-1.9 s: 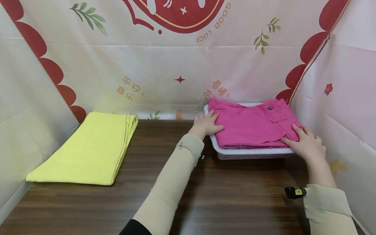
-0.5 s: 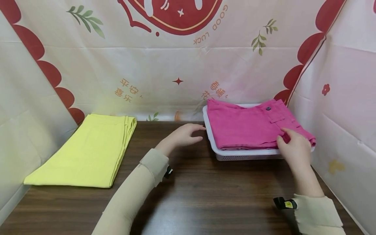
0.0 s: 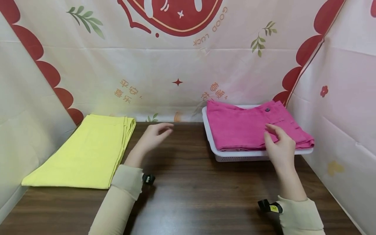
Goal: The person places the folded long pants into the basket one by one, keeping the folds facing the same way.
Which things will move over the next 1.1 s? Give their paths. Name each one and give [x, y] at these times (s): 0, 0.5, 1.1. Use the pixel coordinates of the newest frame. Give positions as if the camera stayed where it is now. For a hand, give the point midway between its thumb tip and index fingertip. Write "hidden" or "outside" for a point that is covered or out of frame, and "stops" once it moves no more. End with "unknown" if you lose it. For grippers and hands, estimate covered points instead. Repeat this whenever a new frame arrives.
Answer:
left hand: [179, 129] [137, 125] [78, 136]
right hand: [273, 128] [257, 124] [214, 128]

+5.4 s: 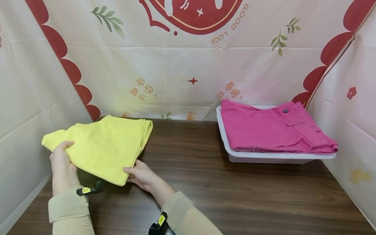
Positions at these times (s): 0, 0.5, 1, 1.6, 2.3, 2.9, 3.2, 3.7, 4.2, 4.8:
folded yellow pants: [106, 146] [107, 146] [109, 142] [121, 142] [143, 141] [158, 136] [168, 137] [187, 132] [213, 135] [217, 130]
right hand: [128, 165] [131, 163] [140, 155] [160, 145] [192, 132] [206, 126] [212, 123] [230, 119] [257, 121] [262, 124]

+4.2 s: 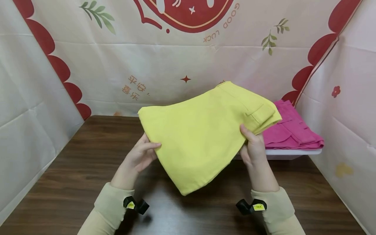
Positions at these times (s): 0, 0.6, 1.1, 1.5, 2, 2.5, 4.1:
folded yellow pants: [206, 133] [209, 128] [224, 123] [234, 124] [236, 128] [240, 129] [260, 122]
left hand: [166, 135] [167, 118] [187, 123] [195, 115] [205, 115] [211, 115] [221, 107]
right hand: [248, 119] [253, 122] [267, 121] [282, 121] [300, 115] [295, 125] [321, 111]

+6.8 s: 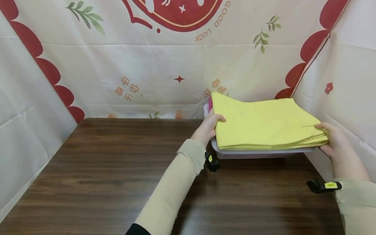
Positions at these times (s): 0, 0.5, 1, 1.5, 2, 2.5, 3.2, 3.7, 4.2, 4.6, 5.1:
left hand: [226, 111] [226, 113] [222, 110] [223, 111] [224, 118] [231, 122] [233, 129] [232, 123] [225, 108] stops

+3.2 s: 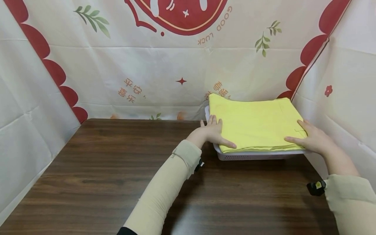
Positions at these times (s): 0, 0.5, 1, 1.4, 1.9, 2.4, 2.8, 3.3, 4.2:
left hand: [234, 131] [233, 124] [227, 110] [226, 107] [227, 107] [226, 111] [233, 119] [240, 132] unknown
right hand: [298, 128] [295, 127] [256, 146] [244, 155] [244, 156] [254, 148] [280, 117] [287, 106] [282, 107]

